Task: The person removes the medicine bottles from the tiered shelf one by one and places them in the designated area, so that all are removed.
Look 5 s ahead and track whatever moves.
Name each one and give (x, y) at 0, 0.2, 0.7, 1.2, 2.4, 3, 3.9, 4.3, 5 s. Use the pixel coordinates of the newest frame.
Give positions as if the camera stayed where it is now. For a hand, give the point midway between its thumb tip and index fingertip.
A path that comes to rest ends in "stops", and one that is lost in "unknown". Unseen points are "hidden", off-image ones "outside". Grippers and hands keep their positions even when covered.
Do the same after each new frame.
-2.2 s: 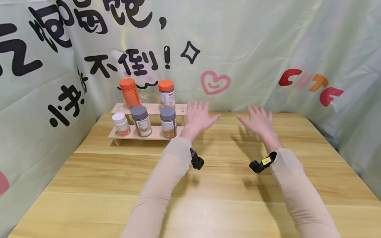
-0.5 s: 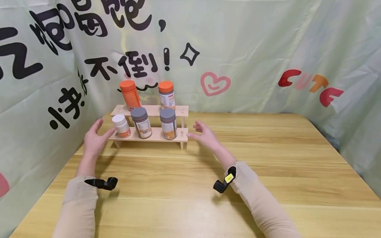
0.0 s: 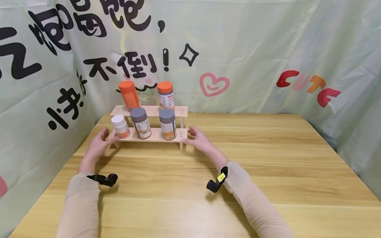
wooden two-tier shelf: (150, 126) (150, 125) (149, 126) (150, 126) (165, 130) (172, 131) (178, 133) stops
orange-capped bottle with white label: (166, 96) (166, 96) (166, 96) (167, 97) (182, 100) (190, 102) (198, 103) stops
tall all-orange bottle: (130, 96) (130, 96) (130, 96) (131, 96) (144, 99) (152, 101) (158, 102) stops
gray-capped bottle with orange and white label: (168, 125) (168, 125) (168, 125) (169, 125) (184, 129) (193, 131) (200, 132) stops
gray-capped bottle with white label: (141, 124) (141, 124) (141, 124) (142, 124) (156, 128) (165, 130) (172, 131) stops
small white bottle: (121, 126) (121, 126) (121, 126) (121, 127) (135, 131) (143, 133) (149, 134) stops
left hand: (114, 132) (115, 131) (120, 132) (120, 132) (132, 137) (139, 139) (144, 140) stops

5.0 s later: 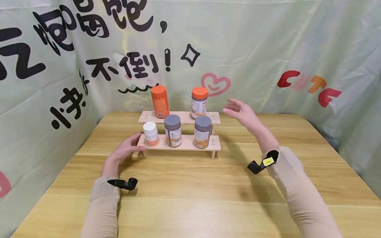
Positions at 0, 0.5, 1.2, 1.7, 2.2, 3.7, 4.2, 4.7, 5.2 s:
orange-capped bottle with white label: (199, 103) (199, 103) (199, 103) (199, 103) (204, 102) (240, 120) (237, 126) stops
right hand: (228, 104) (217, 97) (207, 94) (202, 96) (209, 93) (248, 112) (244, 119) (243, 120) (246, 114)

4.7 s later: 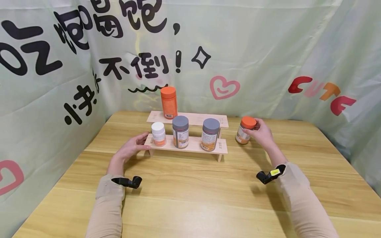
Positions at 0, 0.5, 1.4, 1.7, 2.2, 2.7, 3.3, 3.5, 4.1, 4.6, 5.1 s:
tall all-orange bottle: (169, 102) (169, 102) (169, 102) (169, 102) (169, 102) (169, 102) (170, 103) (169, 103) (177, 103) (192, 102) (211, 102)
right hand: (251, 124) (255, 118) (235, 93) (221, 89) (197, 86) (178, 90) (171, 91) (172, 92) (180, 93) (197, 91) (217, 91)

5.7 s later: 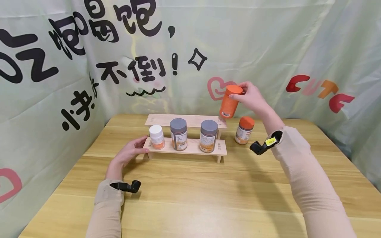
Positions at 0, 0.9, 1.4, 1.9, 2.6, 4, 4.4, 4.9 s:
tall all-orange bottle: (230, 102) (266, 104) (278, 113) (277, 125) (272, 133) stops
right hand: (238, 90) (277, 93) (288, 103) (286, 117) (282, 124) (280, 107) (263, 105) (241, 110)

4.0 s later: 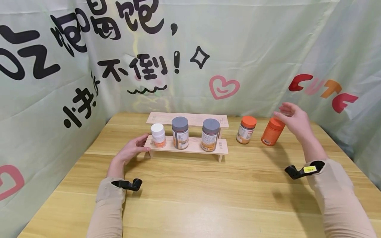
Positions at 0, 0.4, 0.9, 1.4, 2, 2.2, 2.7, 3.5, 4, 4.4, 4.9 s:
gray-capped bottle with orange and white label: (210, 136) (210, 136) (210, 136) (210, 136) (210, 136) (210, 134) (210, 135) (221, 133) (238, 130) (253, 131) (253, 140)
right hand: (283, 106) (266, 104) (244, 109) (228, 118) (216, 124) (214, 125) (214, 127) (226, 123) (244, 120) (259, 122) (259, 132)

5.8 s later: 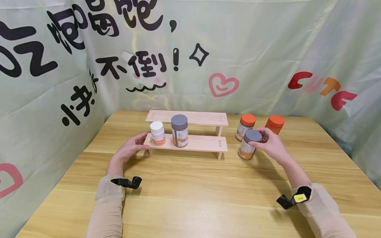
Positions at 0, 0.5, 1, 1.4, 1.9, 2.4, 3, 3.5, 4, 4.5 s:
right hand: (256, 136) (259, 131) (257, 119) (245, 112) (220, 112) (200, 117) (186, 122) (183, 124) stops

